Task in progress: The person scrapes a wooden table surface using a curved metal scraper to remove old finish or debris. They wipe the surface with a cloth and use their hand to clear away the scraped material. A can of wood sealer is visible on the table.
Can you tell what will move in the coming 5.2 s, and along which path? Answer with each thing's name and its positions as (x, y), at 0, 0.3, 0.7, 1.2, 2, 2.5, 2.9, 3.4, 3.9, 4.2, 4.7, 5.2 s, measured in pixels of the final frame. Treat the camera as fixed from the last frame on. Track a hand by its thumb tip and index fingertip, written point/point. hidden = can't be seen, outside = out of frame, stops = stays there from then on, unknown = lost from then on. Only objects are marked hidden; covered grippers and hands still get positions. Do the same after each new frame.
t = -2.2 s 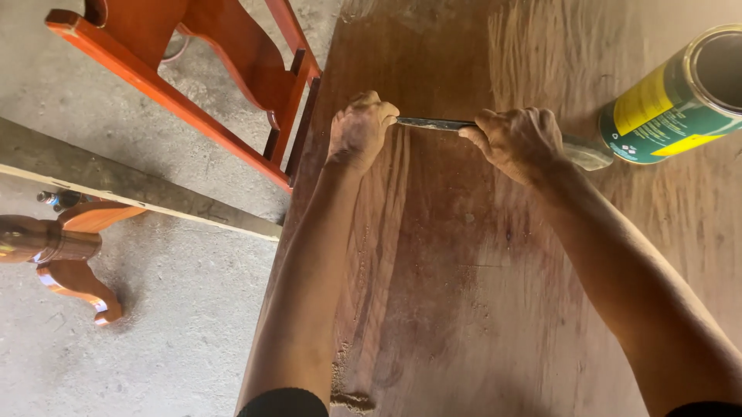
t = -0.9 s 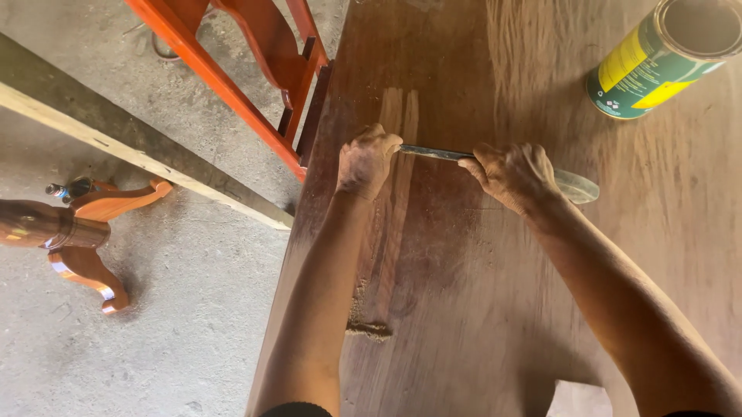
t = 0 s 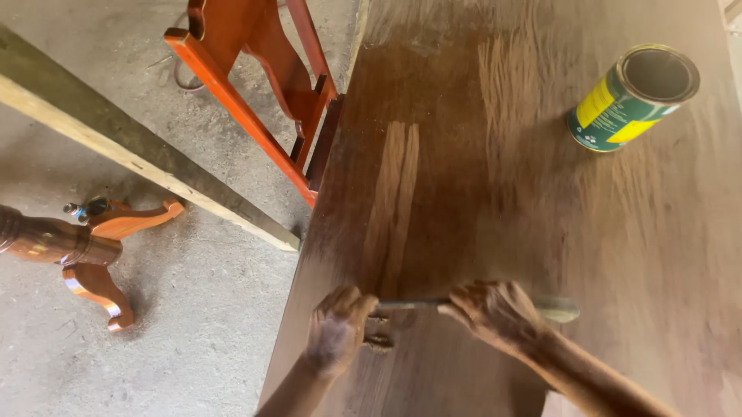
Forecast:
long metal scraper knife: (445, 303) (467, 138) (464, 132) (471, 153) (450, 222) (436, 304) (458, 178) (464, 137) (465, 163) (461, 197) (444, 292) (452, 239)
left hand: (367, 302)/(373, 300) (404, 128)/(402, 136) (402, 125)/(400, 125) (406, 146)/(405, 146) (385, 208)/(383, 209) (365, 295)/(368, 297) (392, 164)/(389, 171) (402, 129)/(400, 128) (403, 154)/(401, 156) (399, 189)/(396, 190) (375, 277)/(375, 280) (380, 227)/(382, 225)
right hand: (442, 309)/(463, 306) (461, 148)/(478, 148) (457, 139)/(478, 141) (462, 159)/(488, 162) (444, 227)/(469, 232) (435, 311)/(459, 309) (456, 183)/(475, 181) (458, 145)/(482, 149) (459, 169)/(484, 171) (456, 202)/(480, 205) (442, 298)/(469, 299) (450, 243)/(477, 241)

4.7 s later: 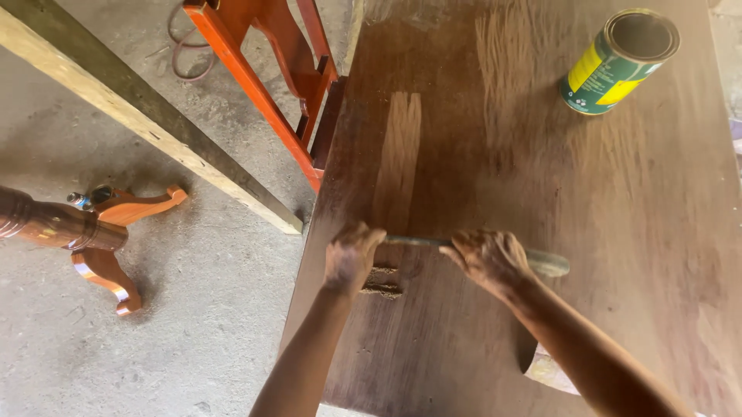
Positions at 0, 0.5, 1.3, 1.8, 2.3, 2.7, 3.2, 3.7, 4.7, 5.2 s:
long metal scraper knife: (445, 243) (451, 192) (457, 108) (455, 147) (436, 230) (411, 312) (455, 106) (455, 110) (434, 227) (433, 261)
left hand: (380, 233)/(380, 236) (382, 184)/(384, 183) (398, 104)/(396, 104) (394, 143)/(393, 143) (373, 222)/(373, 222) (337, 305)/(340, 304) (391, 109)/(388, 108) (393, 110)/(391, 109) (368, 221)/(368, 221) (307, 397)/(310, 384)
right hand: (444, 250)/(470, 250) (449, 195)/(474, 194) (451, 112)/(474, 116) (449, 153)/(474, 157) (434, 236)/(458, 235) (407, 315)/(431, 312) (449, 109)/(473, 107) (450, 113)/(474, 116) (429, 232)/(454, 231) (426, 270)/(453, 273)

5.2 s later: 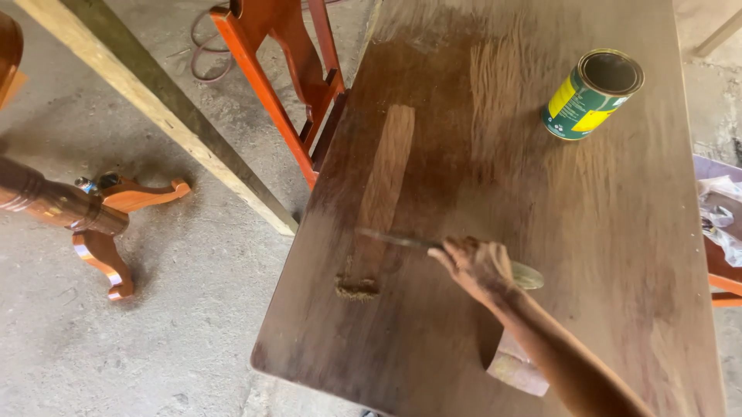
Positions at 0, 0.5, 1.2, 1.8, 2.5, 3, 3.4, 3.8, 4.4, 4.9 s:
long metal scraper knife: (438, 246) (478, 126) (478, 148) (456, 236) (452, 181) (459, 179) (452, 204) (434, 246) (431, 201) (435, 104)
left hand: (333, 354)/(336, 343) (374, 151)/(395, 138) (421, 142)/(419, 138) (388, 227)/(397, 222) (393, 170)/(392, 173) (401, 165)/(400, 165) (392, 192)/(393, 191) (374, 232)/(375, 233) (369, 194)/(374, 192) (383, 100)/(384, 100)
right hand: (433, 253)/(455, 256) (471, 131)/(490, 133) (472, 154)/(494, 156) (450, 242)/(473, 244) (448, 187)/(469, 191) (452, 183)/(477, 188) (444, 210)/(469, 214) (428, 252)/(452, 256) (429, 206)/(449, 206) (429, 106)/(450, 109)

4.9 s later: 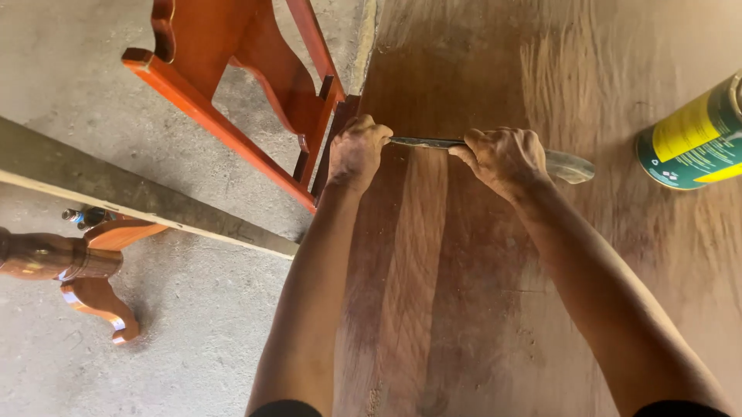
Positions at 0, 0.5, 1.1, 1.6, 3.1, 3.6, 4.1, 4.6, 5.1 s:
long metal scraper knife: (460, 145) (450, 169) (444, 306) (424, 399) (465, 206) (449, 352) outside (473, 176) (465, 146)
left hand: (388, 135)/(390, 134) (378, 156)/(378, 154) (367, 277)/(371, 277) (340, 373)/(341, 373) (391, 191)/(391, 189) (369, 325)/(371, 321) (335, 412)/(334, 407) (398, 162)/(398, 161) (394, 137)/(392, 133)
right hand: (451, 150)/(481, 154) (439, 176)/(470, 179) (435, 315)/(465, 315) (418, 402)/(448, 405) (455, 212)/(482, 215) (441, 357)/(473, 357) outside (465, 182)/(496, 185) (456, 154)/(485, 157)

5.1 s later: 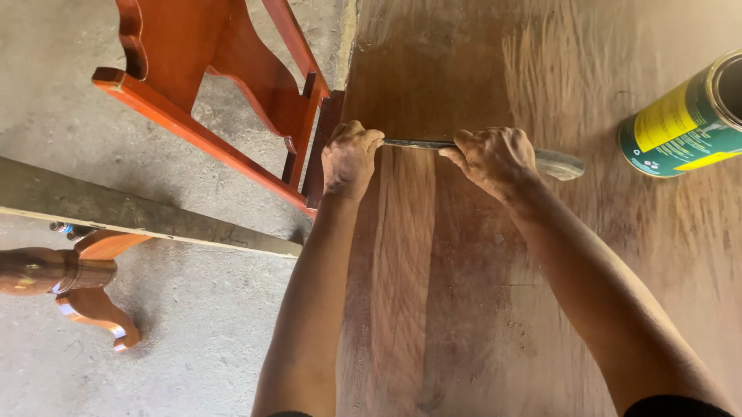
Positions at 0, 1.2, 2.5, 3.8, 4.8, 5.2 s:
long metal scraper knife: (451, 146) outside (453, 154) outside (438, 160) (436, 179)
left hand: (382, 138)/(379, 134) (318, 402)/(320, 399) (384, 148)/(386, 143) outside (368, 149)/(367, 145) (367, 169)/(367, 164)
right hand: (442, 154)/(471, 156) outside (444, 161)/(474, 166) outside (424, 166)/(455, 171) (424, 186)/(451, 189)

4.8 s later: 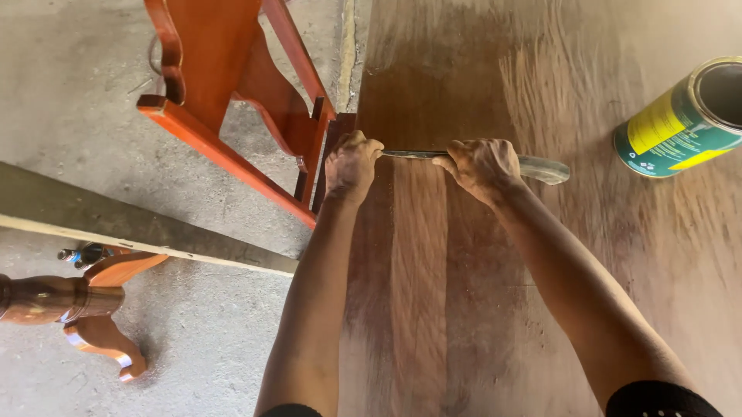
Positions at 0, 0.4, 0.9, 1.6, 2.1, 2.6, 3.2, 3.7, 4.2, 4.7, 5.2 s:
long metal scraper knife: (445, 155) (445, 172) (442, 247) outside (444, 191) (439, 153) (448, 202) (422, 353) outside (443, 185) (435, 155)
left hand: (381, 151)/(380, 147) (381, 168)/(381, 164) (375, 234)/(376, 232) (314, 408)/(317, 403) (370, 181)/(372, 183) (371, 149)/(373, 147) (375, 193)/(380, 194) (346, 329)/(350, 326) (320, 402)/(327, 398) (373, 181)/(374, 180) (368, 151)/(369, 148)
right hand: (434, 160)/(462, 164) (435, 178)/(459, 180) (432, 253)/(460, 257) outside/(409, 416) (434, 198)/(459, 199) (428, 158)/(454, 157) (438, 207)/(468, 209) (410, 358)/(443, 357) outside (432, 193)/(457, 189) (425, 163)/(456, 168)

